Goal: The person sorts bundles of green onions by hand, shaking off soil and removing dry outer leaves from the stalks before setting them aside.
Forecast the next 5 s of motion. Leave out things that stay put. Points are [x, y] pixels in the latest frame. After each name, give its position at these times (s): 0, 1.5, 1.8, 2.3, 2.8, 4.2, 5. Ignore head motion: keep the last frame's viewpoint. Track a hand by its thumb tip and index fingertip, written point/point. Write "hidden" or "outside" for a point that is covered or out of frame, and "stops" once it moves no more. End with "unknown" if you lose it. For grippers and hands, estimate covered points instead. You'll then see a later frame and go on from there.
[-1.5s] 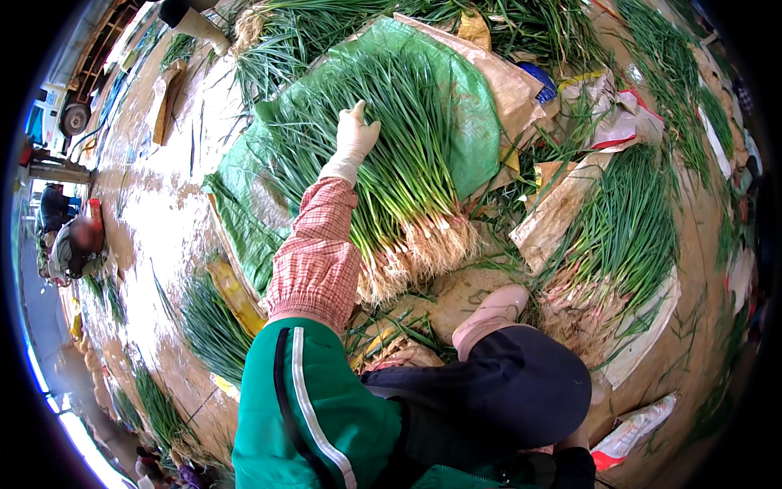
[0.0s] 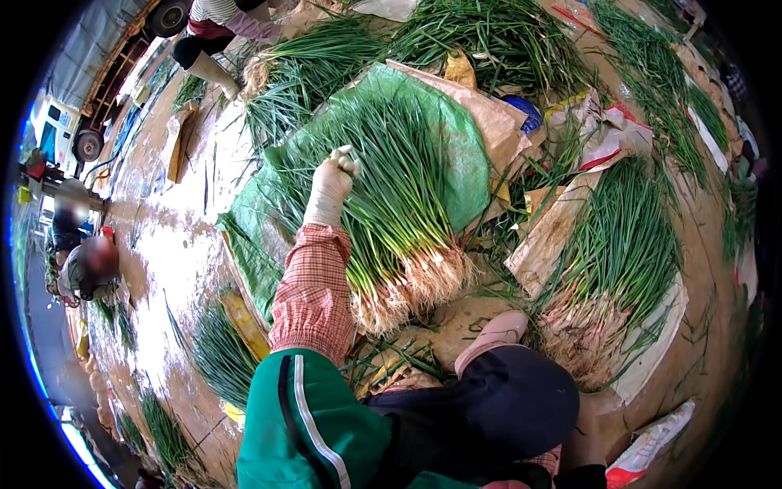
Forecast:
bunch of green onions: hidden [645, 343] [637, 337] [662, 329] [677, 342] [685, 330] [616, 253]
left hand: [334, 151]/[342, 145] [572, 324]/[577, 317] [575, 328]/[576, 326] [581, 318]/[580, 317] [592, 325]/[593, 326] [654, 273]/[655, 275] [609, 277]/[607, 281]

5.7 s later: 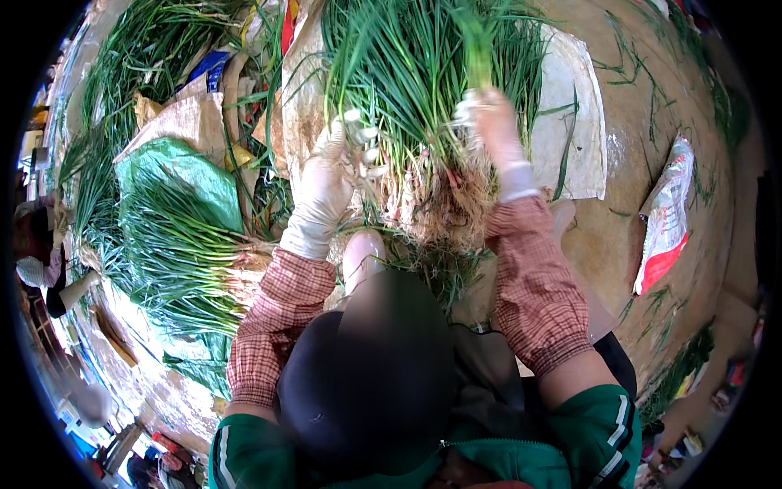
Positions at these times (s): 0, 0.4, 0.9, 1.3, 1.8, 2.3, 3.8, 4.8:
bunch of green onions: [345, 79] [388, 148] [334, 142] [331, 144] [323, 147] [338, 160] [323, 141] [264, 148]
small clump of green onions: [477, 61] [458, 132] hidden hidden hidden hidden hidden hidden
left hand: [340, 126]/[360, 117] [407, 193]/[428, 188] [349, 174]/[373, 172] [357, 170]/[379, 165] [345, 178]/[368, 162] [367, 197]/[383, 193] [357, 212]/[377, 199] [286, 184]/[312, 149]
right hand: [460, 94]/[459, 99] [457, 178]/[463, 176] [413, 207]/[408, 197] [446, 114]/[456, 117] [475, 120]/[465, 123] [416, 164]/[417, 156] [507, 169]/[501, 153] [464, 121]/[460, 115]

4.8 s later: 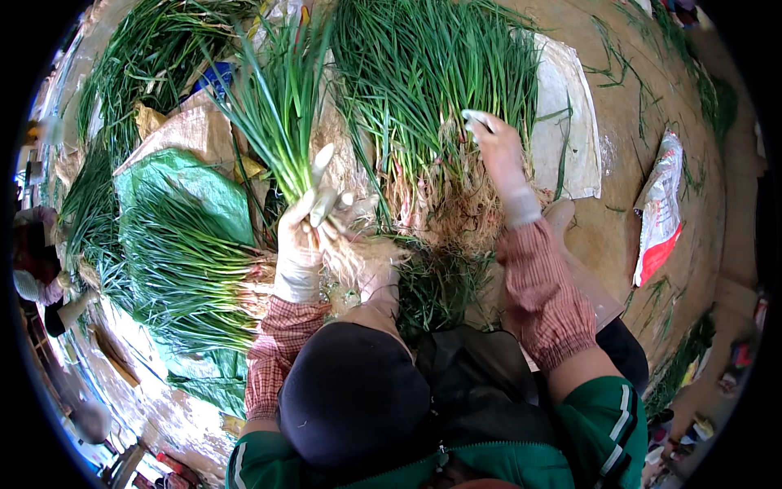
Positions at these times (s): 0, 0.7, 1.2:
bunch of green onions: [291, 153] [335, 168] [337, 165]
left hand: [315, 189]/[337, 155] [363, 193]/[376, 184] [366, 188]/[379, 186]
right hand: [476, 129]/[472, 124] [470, 112]/[469, 115] [454, 99]/[460, 104]

